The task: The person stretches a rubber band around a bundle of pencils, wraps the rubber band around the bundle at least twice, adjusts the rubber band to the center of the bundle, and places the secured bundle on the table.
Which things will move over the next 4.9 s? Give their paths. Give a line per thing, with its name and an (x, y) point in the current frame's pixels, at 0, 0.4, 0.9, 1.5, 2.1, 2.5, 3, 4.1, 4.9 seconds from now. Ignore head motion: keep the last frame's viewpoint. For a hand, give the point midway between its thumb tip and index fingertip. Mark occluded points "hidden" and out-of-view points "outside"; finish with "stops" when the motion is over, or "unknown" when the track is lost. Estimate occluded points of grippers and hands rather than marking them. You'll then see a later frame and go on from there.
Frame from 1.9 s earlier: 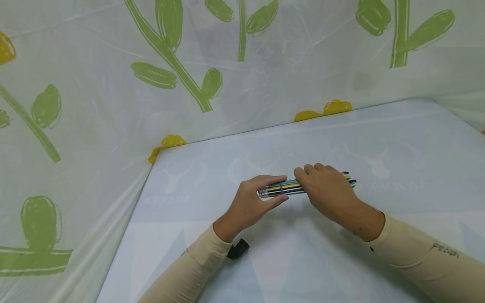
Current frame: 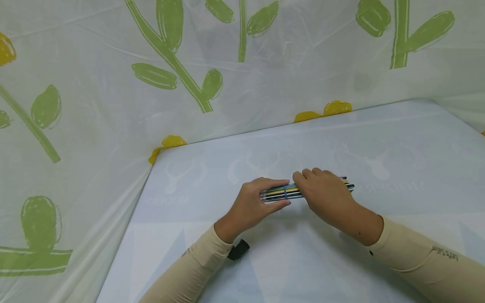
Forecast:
blue rubber band: (285, 193) (285, 195) (289, 190) (288, 192) (290, 198) (292, 194) (291, 197) (297, 193) (304, 195)

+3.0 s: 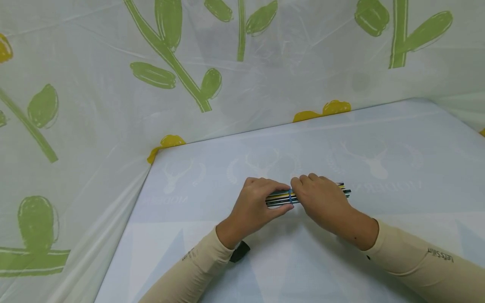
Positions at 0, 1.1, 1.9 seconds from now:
blue rubber band: (290, 196) (296, 192) (303, 195)

